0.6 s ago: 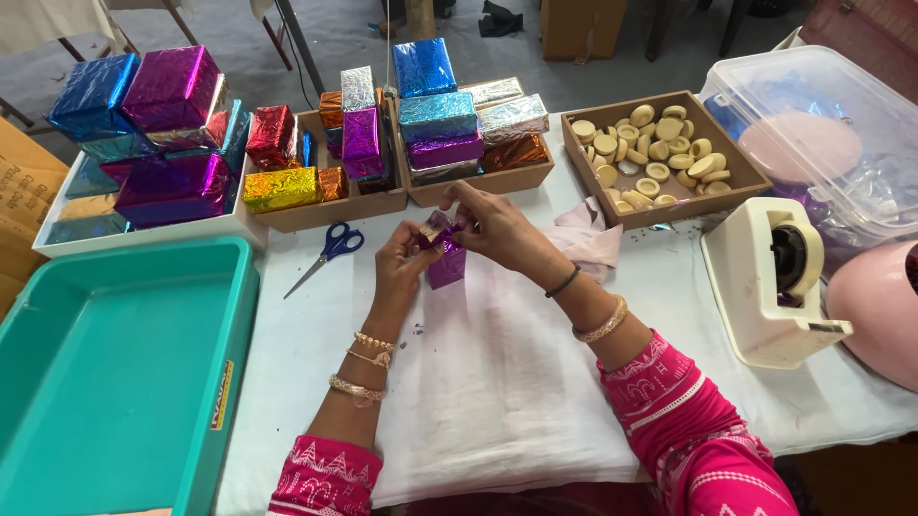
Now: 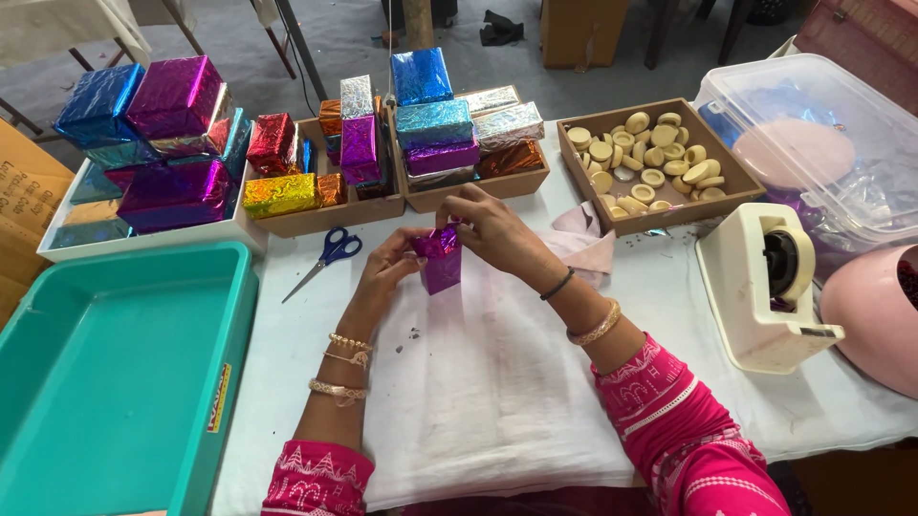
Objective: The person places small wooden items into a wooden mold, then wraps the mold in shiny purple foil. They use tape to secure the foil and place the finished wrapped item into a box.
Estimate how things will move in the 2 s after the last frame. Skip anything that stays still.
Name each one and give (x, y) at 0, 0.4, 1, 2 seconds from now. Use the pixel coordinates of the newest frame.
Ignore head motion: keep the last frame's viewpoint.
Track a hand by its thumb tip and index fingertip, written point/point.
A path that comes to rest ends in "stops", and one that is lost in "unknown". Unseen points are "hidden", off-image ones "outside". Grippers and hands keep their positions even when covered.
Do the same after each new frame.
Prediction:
right hand: (455, 227)/(445, 222) (443, 260)/(428, 240) (439, 253)/(440, 237) (435, 227)/(441, 206)

